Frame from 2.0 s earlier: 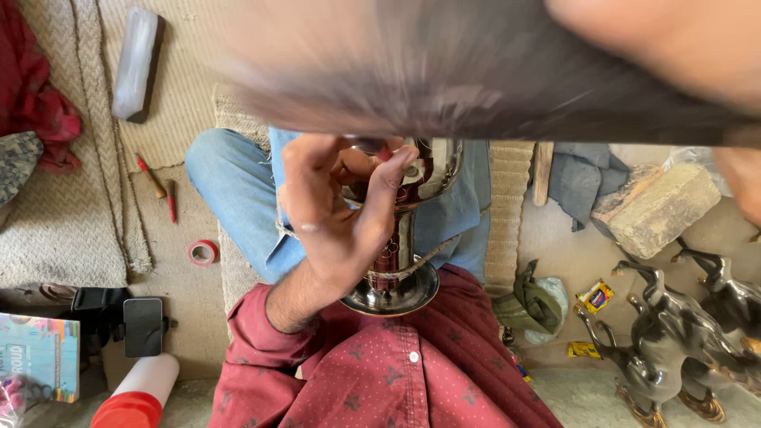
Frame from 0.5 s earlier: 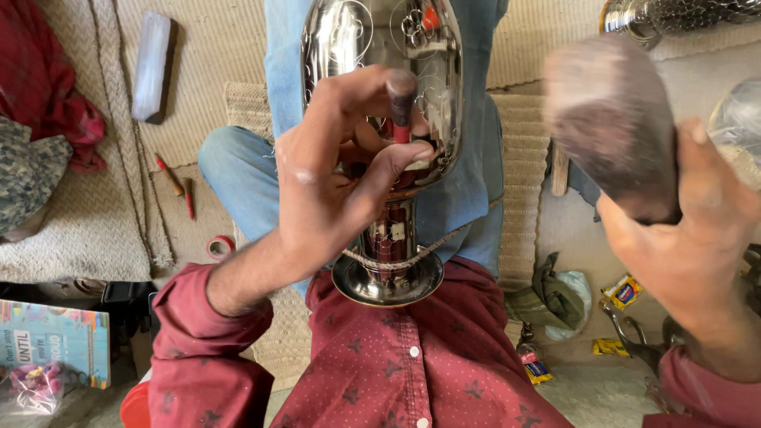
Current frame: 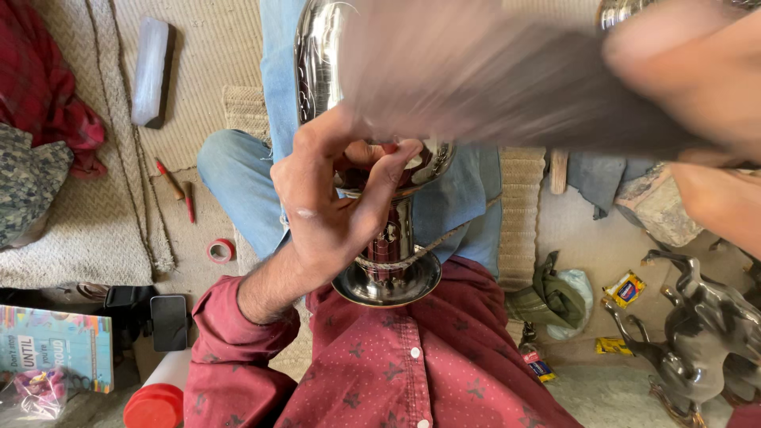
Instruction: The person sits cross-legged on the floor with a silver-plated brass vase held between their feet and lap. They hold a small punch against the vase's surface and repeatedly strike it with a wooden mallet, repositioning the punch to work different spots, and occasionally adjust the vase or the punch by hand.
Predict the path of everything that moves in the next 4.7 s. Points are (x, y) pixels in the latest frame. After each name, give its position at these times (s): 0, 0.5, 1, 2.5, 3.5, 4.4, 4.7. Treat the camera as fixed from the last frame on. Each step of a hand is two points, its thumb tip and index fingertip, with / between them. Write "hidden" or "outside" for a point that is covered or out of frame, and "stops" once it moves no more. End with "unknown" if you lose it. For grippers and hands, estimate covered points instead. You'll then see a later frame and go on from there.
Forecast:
small metal punch with red band: (386, 145) (451, 133) (482, 161) (469, 223) (433, 205) (437, 246) (449, 219)
dark wooden mallet stick: (535, 83) (682, 86) (696, 148) (616, 287) (640, 238) (539, 260) (593, 243)
left hand: (404, 142)/(367, 99) (428, 145)/(461, 104) (448, 172)/(503, 135) (435, 236)/(513, 233) (413, 220)/(449, 190) (413, 249)/(475, 265) (417, 235)/(493, 223)
right hand: (652, 135)/(665, 86) (671, 157)/(680, 153) (633, 201)/(664, 178) (525, 258)/(631, 287) (560, 251)/(661, 245) (522, 255)/(557, 265) (537, 244)/(612, 241)

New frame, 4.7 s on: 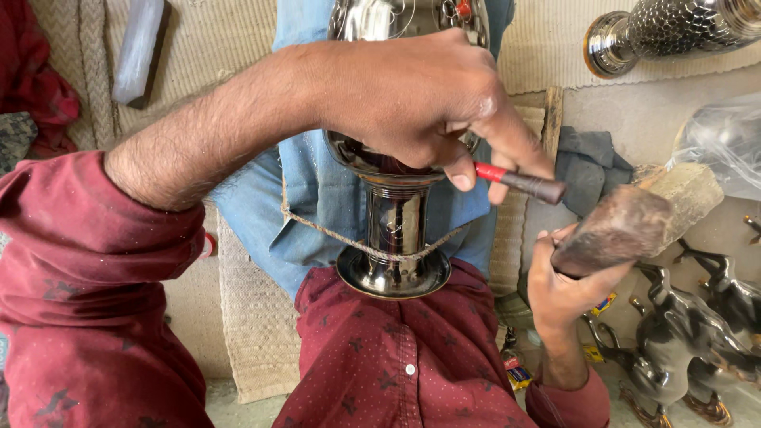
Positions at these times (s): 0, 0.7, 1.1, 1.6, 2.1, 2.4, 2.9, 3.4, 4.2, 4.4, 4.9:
small metal punch with red band: (507, 177) (503, 152) (478, 116) (447, 104) (391, 129) (385, 145) (341, 191) (310, 222) (372, 262) (387, 267) (341, 163)
dark wooden mallet stick: (609, 234) (672, 189) (700, 207) (599, 77) (570, 58) (530, 98) (491, 123) (481, 250) (510, 256) (509, 253) (647, 248)
silver-plated vase with floral engraving: (402, 143) (402, 143) (402, 143) (402, 143) (402, 143) (402, 143) (402, 143) (407, 127) stops
left hand: (464, 197)/(561, 179) (467, 164)/(548, 130) (452, 145)/(492, 73) (423, 128)/(451, 64) (403, 139)/(389, 113) (394, 142)/(361, 126) (359, 144)/(305, 126) (333, 214)/(288, 212) (391, 251)/(371, 245) (402, 259)/(385, 257) (365, 174)/(343, 135)
right hand: (548, 236)/(629, 232) (583, 208)/(689, 169) (662, 184)/(702, 167) (636, 133)/(651, 112) (633, 96)/(645, 86) (589, 76)/(602, 88) (656, 172)/(579, 78) (426, 311)/(432, 270) (442, 305)/(465, 249) (436, 302)/(457, 247) (515, 218)/(602, 185)

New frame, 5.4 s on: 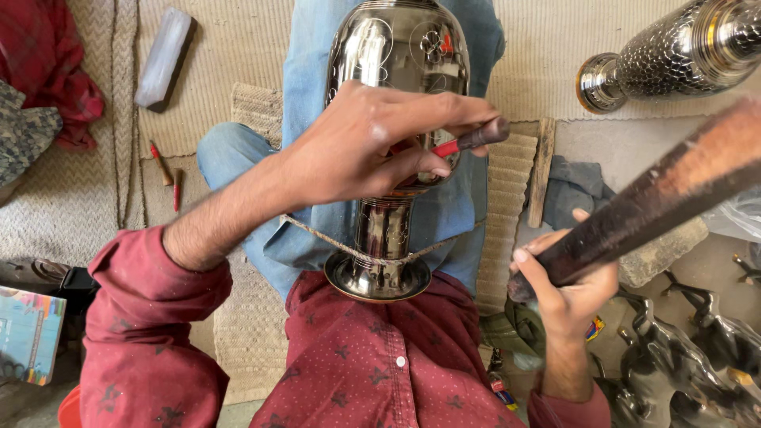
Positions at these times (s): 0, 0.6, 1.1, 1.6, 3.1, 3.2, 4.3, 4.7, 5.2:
small metal punch with red band: (461, 143) (467, 175) (403, 143) (370, 147) (451, 163) (446, 164) hidden hidden (409, 162)
dark wooden mallet stick: (642, 204) (675, 254) (551, 136) (516, 109) (590, 162) (642, 160) (489, 145) (467, 159) (639, 135)
left hand: (454, 179)/(491, 112) (443, 196)/(512, 154) (409, 145)/(407, 99) (386, 155)/(343, 127) (434, 181)/(473, 133) (421, 174)/(456, 138) (381, 170)/(327, 150) (377, 174)/(331, 147) (415, 166)/(409, 142)
right hand: (524, 252)/(582, 211) (587, 244)/(696, 230) (652, 199)/(678, 162) (605, 165)/(604, 90) (606, 222)/(645, 173) (615, 225)/(649, 171) (581, 225)/(536, 156) (560, 212)/(530, 139) (606, 207)/(611, 120)

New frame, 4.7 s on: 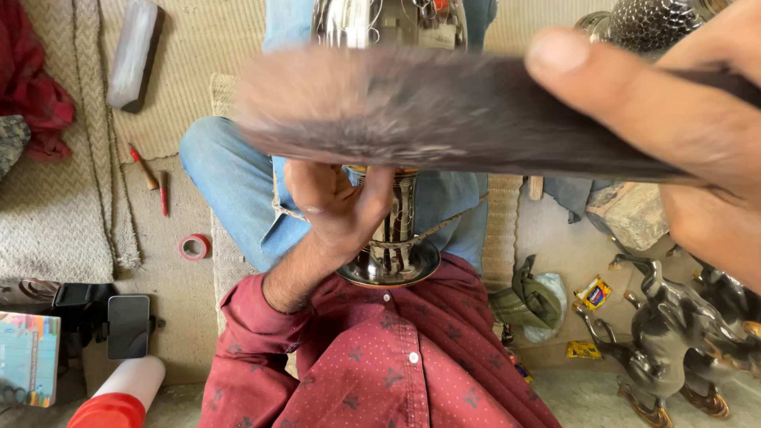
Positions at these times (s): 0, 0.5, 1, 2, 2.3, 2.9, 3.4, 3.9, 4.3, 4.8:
small metal punch with red band: hidden (425, 121) (503, 133) (494, 226) (502, 165) (497, 216) (490, 189) (431, 169) (396, 193) (396, 192)
dark wooden mallet stick: (487, 113) (688, 63) (643, 132) (555, 238) (575, 228) (601, 234) (661, 179) (568, 113) (527, 141) (508, 145)
left hand: (383, 146)/(331, 117) (430, 127)/(425, 95) (469, 145)/(521, 104) (474, 229)/(545, 226) (474, 193)/(535, 143) (463, 235)/(542, 212) (468, 209)/(514, 164) (429, 183)/(420, 141) (414, 195)/(376, 178) (414, 198)/(365, 190)
right hand: (598, 162)/(561, 80) (648, 153)/(654, 48) (656, 199)/(716, 129) (515, 252)/(582, 249) (523, 250)/(582, 235) (574, 250)/(626, 237) (597, 223)/(667, 181) (616, 161)/(639, 161) (583, 165)/(609, 150) (576, 173)/(602, 140)

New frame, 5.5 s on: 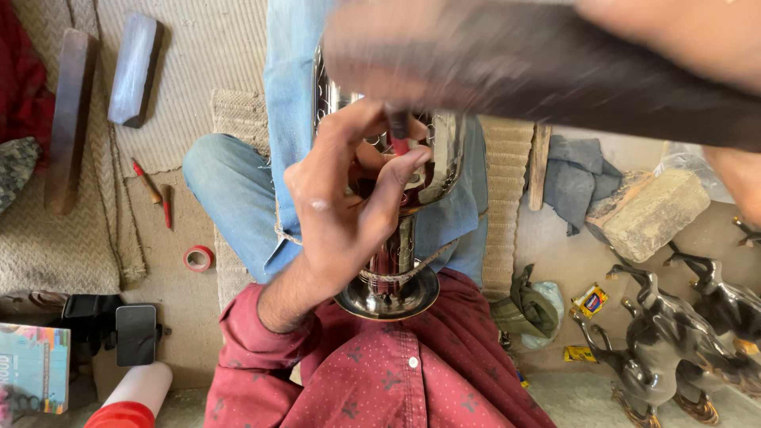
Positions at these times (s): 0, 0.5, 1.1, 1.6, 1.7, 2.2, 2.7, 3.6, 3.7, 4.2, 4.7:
small metal punch with red band: (398, 133) (460, 147) (478, 170) (406, 146) (407, 154) (421, 155) (475, 175) (503, 201) (502, 210) (505, 211) (476, 169)
dark wooden mallet stick: (547, 65) (588, 128) (578, 167) (596, 148) (587, 139) (585, 96) (699, 162) (575, 234) (579, 239) (605, 259) (582, 219)
left hand: (412, 151)/(389, 114) (447, 167)/(483, 104) (456, 192)/(509, 148) (421, 164)/(404, 98) (419, 164)/(395, 115) (427, 168)/(413, 128) (453, 189)/(495, 149) (468, 223)/(562, 211) (458, 226)/(557, 212) (457, 228)/(563, 216) (447, 201)/(506, 144)
right hand: (612, 141)/(654, 65) (614, 191)/(667, 109) (582, 217)/(619, 195) (587, 205)/(662, 162) (611, 197)/(667, 156) (640, 162)/(660, 134) (636, 217)/(652, 223) (518, 256)/(588, 232) (519, 260)/(589, 240) (546, 249)/(621, 244) (530, 249)/(590, 223)

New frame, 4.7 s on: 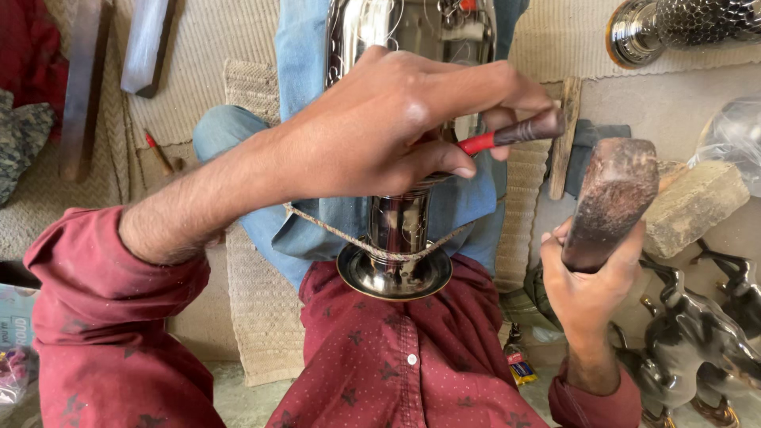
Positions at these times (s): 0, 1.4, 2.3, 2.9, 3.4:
small metal punch with red band: (499, 138) (502, 183) (456, 116) (391, 130) hidden
dark wooden mallet stick: (609, 204) (667, 284) (752, 152) (658, 52) (501, 108)
left hand: (466, 174)/(535, 108) (457, 203)/(564, 184) (439, 145)/(456, 75) (402, 141)/(386, 113) (390, 154)/(350, 135)
right hand: (550, 235)/(617, 209) (581, 245)/(725, 272) (669, 164)/(687, 160) (645, 125)/(647, 79) (612, 154)/(572, 85)

